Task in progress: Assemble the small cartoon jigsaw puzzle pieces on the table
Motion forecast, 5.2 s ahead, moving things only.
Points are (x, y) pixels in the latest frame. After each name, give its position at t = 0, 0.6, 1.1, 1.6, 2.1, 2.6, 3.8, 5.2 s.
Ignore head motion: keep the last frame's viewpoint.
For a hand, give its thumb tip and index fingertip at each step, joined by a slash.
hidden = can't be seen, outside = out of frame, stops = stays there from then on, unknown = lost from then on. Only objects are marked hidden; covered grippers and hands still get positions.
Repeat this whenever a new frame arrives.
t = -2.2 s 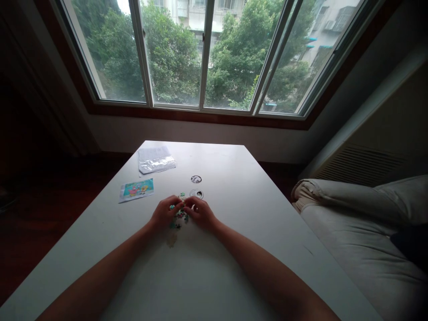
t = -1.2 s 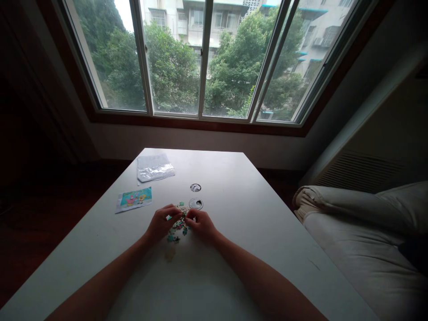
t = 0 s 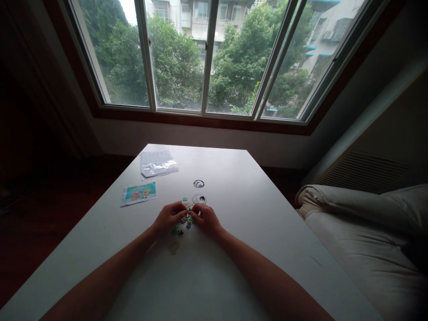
left hand: (188, 212)/(187, 214) (173, 210)/(172, 212) (173, 224)/(174, 218) (180, 218)/(180, 213) (185, 216)/(179, 212) (184, 212)/(181, 210) (183, 214)/(182, 215) (180, 211)/(181, 212)
right hand: (192, 214)/(195, 217) (189, 215)/(187, 216) (187, 214)/(186, 217) (188, 216)/(187, 218) (186, 216)/(185, 216) (191, 213)/(190, 215) (189, 215)/(191, 217) (186, 219)/(186, 219)

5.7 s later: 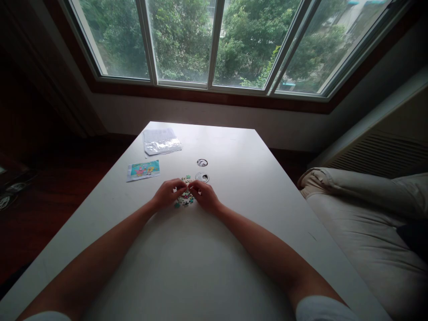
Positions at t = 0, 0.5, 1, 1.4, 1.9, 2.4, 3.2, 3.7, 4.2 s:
left hand: (187, 189)/(187, 190) (180, 185)/(181, 187) (176, 185)/(177, 187) (173, 182)/(177, 182) (173, 183)/(178, 183) (178, 187)/(177, 185) (183, 192)/(179, 190) (179, 195)/(179, 192) (177, 191)/(182, 187)
right hand: (191, 190)/(189, 189) (205, 180)/(202, 180) (202, 195)/(203, 192) (189, 197)/(189, 186) (185, 191)/(184, 188) (189, 186)/(187, 185) (190, 185)/(189, 188) stops

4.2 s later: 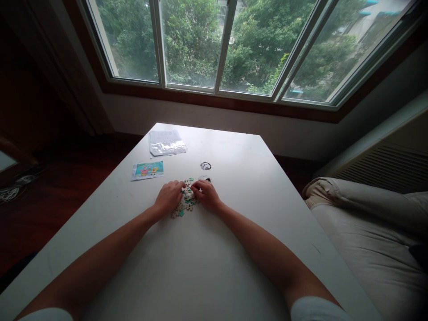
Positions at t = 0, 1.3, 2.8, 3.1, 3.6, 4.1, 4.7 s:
left hand: (180, 193)/(185, 189) (178, 191)/(179, 190) (174, 180)/(175, 181) (175, 181)/(177, 183) (168, 198)/(173, 195) (169, 197)/(171, 196) (173, 192)/(174, 191)
right hand: (193, 188)/(192, 191) (192, 189)/(192, 192) (176, 215)/(175, 203) (179, 207)/(179, 203) (186, 195)/(186, 197) (187, 192)/(190, 195) (189, 191)/(189, 193)

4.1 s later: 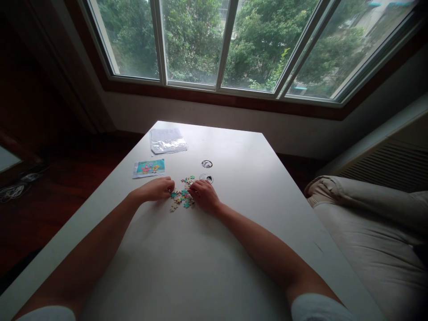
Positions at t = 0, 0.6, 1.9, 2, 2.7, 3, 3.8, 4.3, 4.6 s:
pile of small jigsaw puzzle pieces: (183, 195) (183, 196) (183, 196) (183, 196) (183, 196) (184, 195) (186, 197) (188, 196) (191, 193)
left hand: (171, 195)/(172, 194) (174, 190)/(175, 189) (175, 189)/(177, 190) (175, 189)/(177, 190) (175, 191)/(172, 191) (174, 189)/(175, 190) (186, 189)/(187, 187) (186, 192)/(188, 190) (185, 203)/(191, 186)
right hand: (189, 190)/(191, 193) (191, 189)/(190, 191) (190, 189)/(190, 192) (190, 189)/(190, 192) (190, 190)/(190, 192) (192, 188)/(192, 190) (191, 189)/(192, 190) (192, 187)/(192, 190) (204, 183)/(201, 184)

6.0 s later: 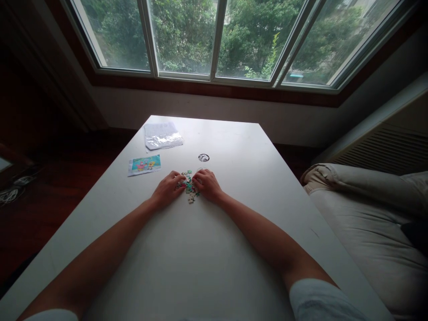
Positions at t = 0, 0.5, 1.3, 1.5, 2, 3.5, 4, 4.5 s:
left hand: (184, 187)/(187, 180) (183, 185)/(188, 179) (182, 179)/(185, 173) (182, 178)/(185, 173) (178, 176)/(181, 172) (178, 177)/(180, 173) (177, 177)/(179, 175) (178, 178)/(179, 178)
right hand: (193, 180)/(193, 182) (188, 196)/(192, 182) (193, 184)/(188, 180) stops

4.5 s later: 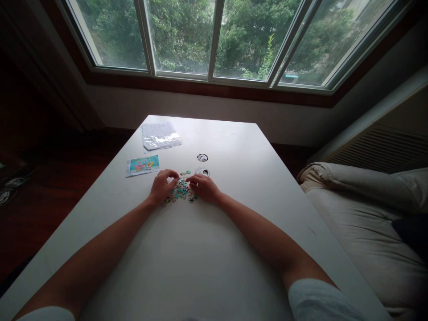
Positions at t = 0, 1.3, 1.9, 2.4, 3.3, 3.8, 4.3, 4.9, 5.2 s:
left hand: (178, 178)/(178, 178) (173, 174)/(177, 175) (176, 178)/(178, 179) (170, 196)/(174, 180) (167, 195)/(173, 190) (166, 191)/(171, 192) (170, 185)/(173, 187) (165, 199)/(165, 194) (163, 203)/(168, 199)
right hand: (192, 184)/(186, 183) (185, 200)/(180, 182) (188, 187)/(183, 184) (188, 201)/(193, 187) (191, 189)/(190, 187) stops

